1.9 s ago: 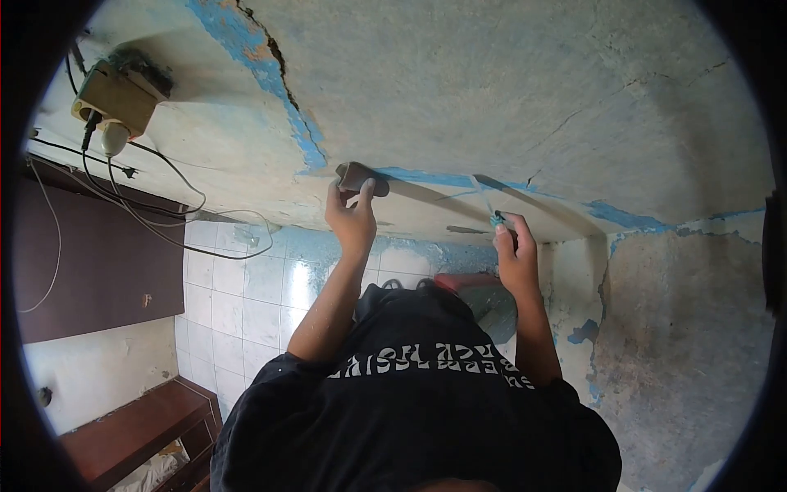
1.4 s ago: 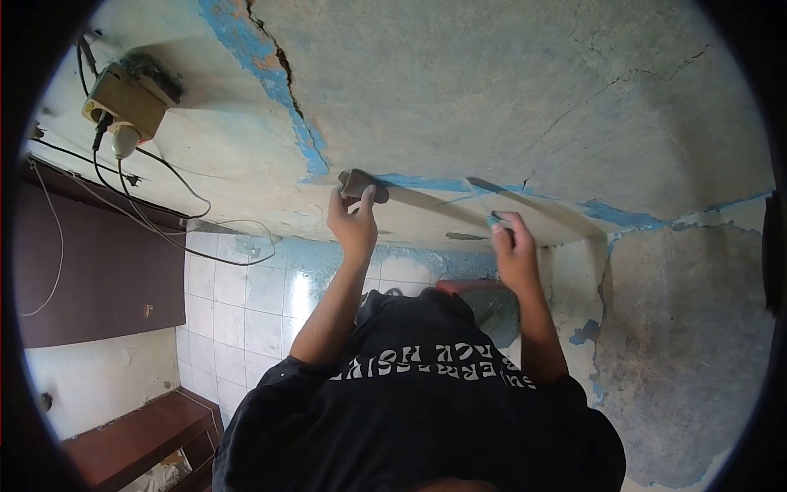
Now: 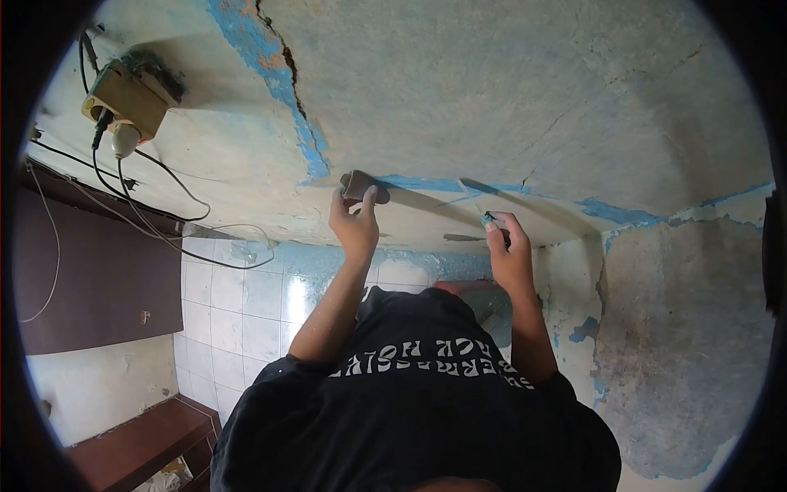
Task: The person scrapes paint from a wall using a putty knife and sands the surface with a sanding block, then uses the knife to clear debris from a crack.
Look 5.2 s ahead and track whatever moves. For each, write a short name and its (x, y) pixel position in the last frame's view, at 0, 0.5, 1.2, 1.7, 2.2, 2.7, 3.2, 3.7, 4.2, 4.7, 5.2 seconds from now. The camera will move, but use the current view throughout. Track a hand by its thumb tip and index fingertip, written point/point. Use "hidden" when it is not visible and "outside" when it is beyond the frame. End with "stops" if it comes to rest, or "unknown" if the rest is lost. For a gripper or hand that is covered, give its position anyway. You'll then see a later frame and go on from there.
putty knife with teal and black handle: (484, 213) (492, 215) (459, 205) (483, 213) (422, 206) (468, 211) (458, 213) (455, 206) (443, 208) (443, 209) (466, 212)
folded dark sandpaper block: (364, 187) (363, 187) (368, 189) (367, 190) (367, 191) (352, 191) (353, 190) (358, 190) (351, 190) stops
right hand: (492, 227)/(493, 218) (496, 228)/(496, 221) (464, 218)/(466, 211) (487, 225)/(489, 218) (437, 218)/(441, 207) (463, 220)/(465, 208) (464, 222)/(467, 212) (459, 215)/(460, 208) (450, 220)/(451, 209) (450, 218)/(452, 209) (466, 224)/(467, 215)

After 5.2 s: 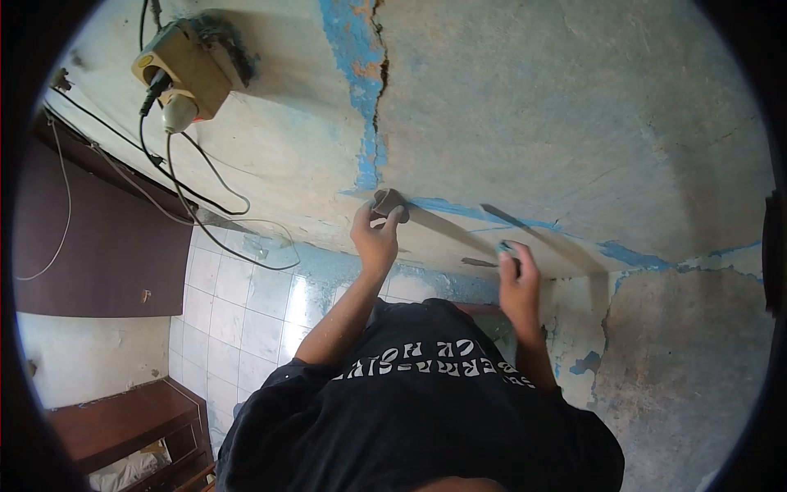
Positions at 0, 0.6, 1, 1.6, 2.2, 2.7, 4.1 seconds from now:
putty knife with teal and black handle: (503, 244) (495, 240) (501, 242) (470, 235) (460, 230) (467, 235) (596, 279)
folded dark sandpaper block: (389, 205) (389, 205) (390, 205) (389, 205) (388, 206) (388, 206) (519, 244)
left hand: (399, 210)/(380, 200) (400, 209)/(380, 200) (400, 209)/(381, 199) (399, 210)/(380, 202) (399, 208)/(381, 199) (400, 208)/(382, 199) (525, 249)/(516, 237)
right hand: (503, 255)/(503, 247) (498, 254)/(499, 244) (501, 252)/(500, 243) (474, 244)/(475, 233) (468, 237)/(469, 226) (470, 248)/(472, 235) (597, 294)/(596, 280)

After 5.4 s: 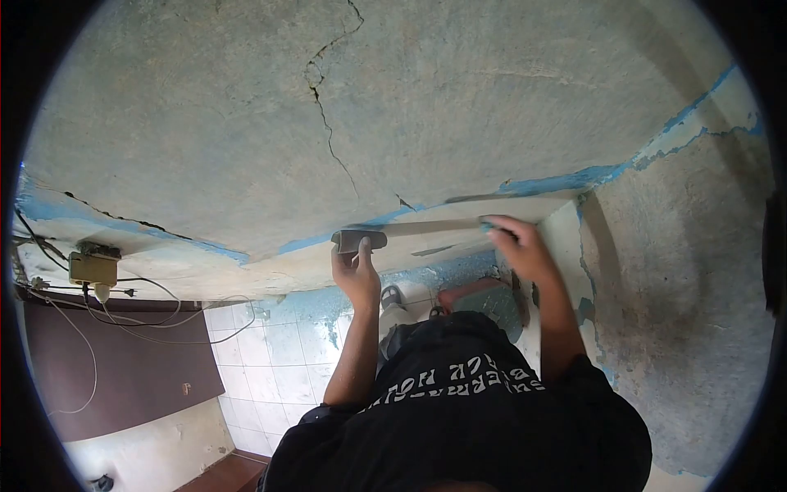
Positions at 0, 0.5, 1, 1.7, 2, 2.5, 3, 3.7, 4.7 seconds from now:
putty knife with teal and black handle: (484, 223) (462, 225) (449, 227) (463, 229) (429, 235) (376, 247) (336, 259) stops
folded dark sandpaper block: (359, 241) (355, 237) (356, 237) (346, 248) (334, 250) (310, 254) (278, 260) stops
left hand: (365, 241)/(354, 235) (359, 237)/(347, 231) (363, 238)/(351, 234) (352, 248)/(342, 245) (341, 250)/(329, 247) (315, 255)/(305, 253) (282, 260)/(276, 259) stops
right hand: (496, 232)/(490, 219) (470, 236)/(465, 225) (467, 239)/(462, 228) (472, 241)/(464, 228) (435, 246)/(433, 232) (383, 254)/(382, 239) (346, 267)/(347, 253) (341, 263)/(343, 249) (339, 265)/(338, 250)

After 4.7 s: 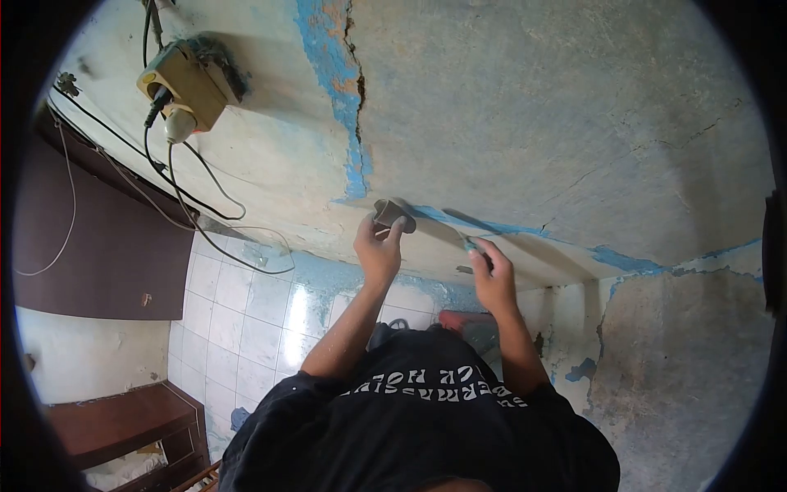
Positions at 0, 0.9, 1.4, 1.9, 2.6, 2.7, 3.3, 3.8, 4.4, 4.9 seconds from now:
putty knife with teal and black handle: (466, 241) (457, 242) (442, 236) (453, 240) (463, 242) (453, 239) (449, 241) (418, 229) (430, 236) (463, 241)
folded dark sandpaper block: (393, 216) (382, 214) (381, 214) (381, 214) (385, 214) (385, 213) (384, 213) (384, 213) (382, 215) (372, 215)
left hand: (400, 219)/(387, 211) (389, 216)/(376, 208) (390, 214)/(377, 209) (389, 215)/(376, 210) (396, 217)/(382, 210) (394, 214)/(379, 208) (392, 214)/(379, 207) (394, 214)/(381, 207) (390, 216)/(374, 211) (380, 214)/(368, 212)
right hand: (472, 251)/(472, 237) (459, 251)/(460, 238) (449, 245)/(451, 233) (457, 249)/(458, 238) (462, 250)/(465, 238) (454, 246)/(456, 236) (452, 251)/(452, 238) (427, 240)/(429, 228) (431, 247)/(433, 233) (465, 249)/(466, 237)

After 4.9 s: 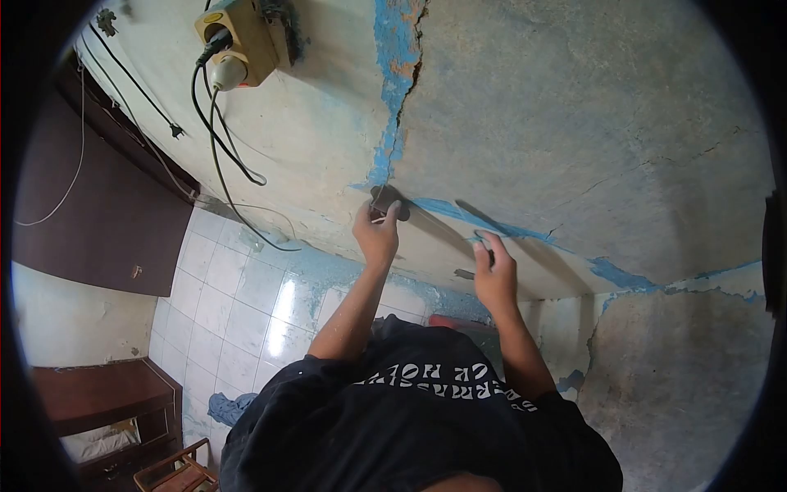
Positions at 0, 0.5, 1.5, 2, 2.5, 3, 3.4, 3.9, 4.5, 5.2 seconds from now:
putty knife with teal and black handle: (477, 236) (458, 233) (470, 236) (473, 238) (471, 239) (472, 236) (440, 229) (472, 235) (472, 236) (461, 232)
folded dark sandpaper block: (389, 203) (375, 194) stops
left hand: (397, 203)/(385, 201) (383, 199)/(370, 192) stops
right hand: (478, 244)/(480, 233) (460, 242)/(463, 233) (470, 245)/(472, 237) (473, 243)/(475, 232) (471, 247)/(474, 237) (474, 245)/(476, 235) (448, 236)/(451, 226) (473, 244)/(474, 232) (473, 246)/(474, 236) (462, 240)/(466, 230)

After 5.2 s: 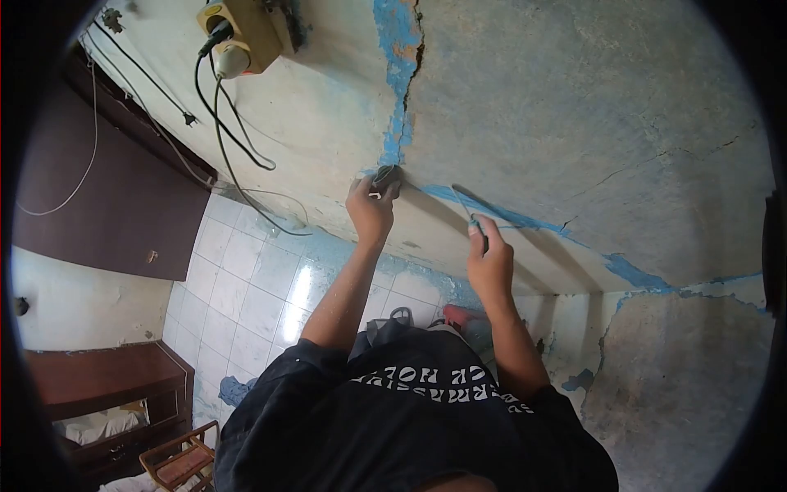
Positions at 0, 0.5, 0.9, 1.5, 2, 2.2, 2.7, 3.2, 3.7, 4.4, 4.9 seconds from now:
putty knife with teal and black handle: (472, 220) (483, 226) (456, 215) (457, 218) (479, 227) (521, 255) (555, 276) (570, 273) (565, 269) (558, 280) (491, 243)
folded dark sandpaper block: (386, 181) (387, 180) (388, 180) (387, 180) (390, 185) (436, 212) (486, 221) (491, 221) (498, 228) (425, 211) (393, 174)
left hand: (396, 184)/(382, 178) (394, 184)/(382, 179) (395, 184)/(382, 178) (396, 185)/(383, 179) (398, 190)/(385, 184) (442, 216)/(432, 207) (488, 220)/(479, 219) (494, 219)/(487, 220) (501, 225)/(492, 227) (431, 213)/(419, 213) (395, 180)/(394, 166)
right hand: (473, 229)/(477, 219) (483, 234)/(485, 223) (465, 225)/(467, 215) (464, 225)/(469, 215) (482, 238)/(485, 228) (521, 264)/(524, 253) (556, 285)/(556, 274) (571, 282)/(571, 269) (564, 282)/(565, 268) (553, 290)/(562, 281) (477, 257)/(492, 247)

